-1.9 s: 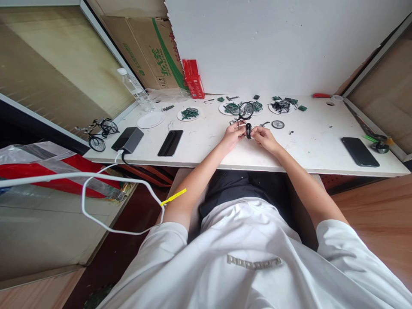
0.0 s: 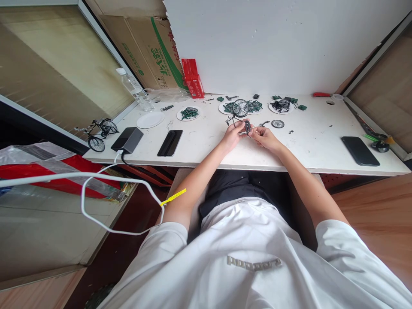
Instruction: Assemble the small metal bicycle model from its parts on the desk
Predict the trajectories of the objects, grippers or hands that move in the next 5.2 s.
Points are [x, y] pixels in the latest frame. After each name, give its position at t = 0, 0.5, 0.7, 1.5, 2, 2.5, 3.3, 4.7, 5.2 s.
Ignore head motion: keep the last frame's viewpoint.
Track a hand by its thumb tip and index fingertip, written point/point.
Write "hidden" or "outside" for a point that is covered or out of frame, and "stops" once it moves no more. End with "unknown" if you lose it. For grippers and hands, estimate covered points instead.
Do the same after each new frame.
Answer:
small screwdriver: [254, 130] [253, 132] [253, 132] [253, 133] [253, 132] [254, 131] [254, 131] hidden [265, 143]

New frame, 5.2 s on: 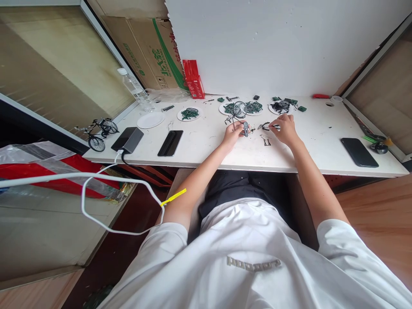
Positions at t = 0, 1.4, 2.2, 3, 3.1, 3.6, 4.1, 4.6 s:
partly assembled black model bicycle: [239, 120] [238, 121] [240, 121] [242, 122] [242, 122] [245, 123] [248, 126] [248, 126]
left hand: [247, 123]/[246, 123] [243, 124]/[244, 124] [244, 125]/[245, 125] [247, 126]/[247, 126] [248, 126]/[247, 126] [250, 128]/[250, 128] [253, 131]/[252, 131] [255, 132]/[252, 131]
right hand: [269, 126]/[269, 126] [252, 140]/[249, 127] [257, 134]/[252, 135] [257, 129]/[252, 128] [257, 129]/[252, 128] [256, 128]/[253, 127] [253, 130]/[253, 130] [253, 131]/[254, 131]

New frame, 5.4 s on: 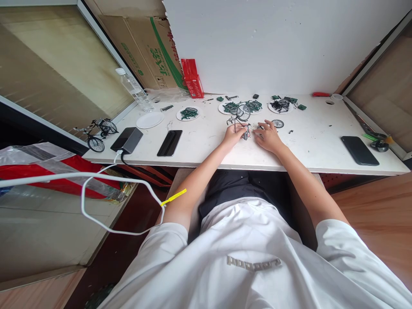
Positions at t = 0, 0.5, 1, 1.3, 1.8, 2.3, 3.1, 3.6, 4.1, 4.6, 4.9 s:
left hand: [250, 126]/[247, 126] [250, 126]/[247, 127] [251, 127]/[248, 128] [252, 128]/[248, 128] [251, 128]/[248, 128] [251, 129]/[248, 128] [252, 129]/[249, 129] [251, 129]/[249, 129] [252, 129]/[249, 129] [254, 132]/[252, 132] [253, 133]/[252, 134]
right hand: [256, 136]/[253, 132] [255, 136]/[252, 136] [253, 136]/[252, 137] [254, 137]/[252, 137] [257, 138]/[252, 138] [253, 137]/[252, 139] [254, 137]/[253, 139] [255, 135]/[253, 136] [256, 127]/[255, 129] [254, 130]/[253, 131] [253, 131]/[252, 132]

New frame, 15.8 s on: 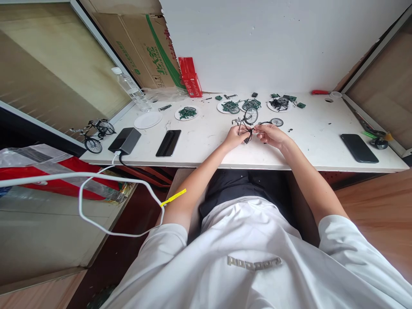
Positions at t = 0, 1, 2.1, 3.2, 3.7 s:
small screwdriver: [259, 130] [258, 130] [263, 139] hidden hidden
right hand: [252, 128]/[256, 130] [253, 127]/[254, 129] [256, 117]/[259, 126] [251, 126]/[248, 128] [250, 129]/[247, 129]

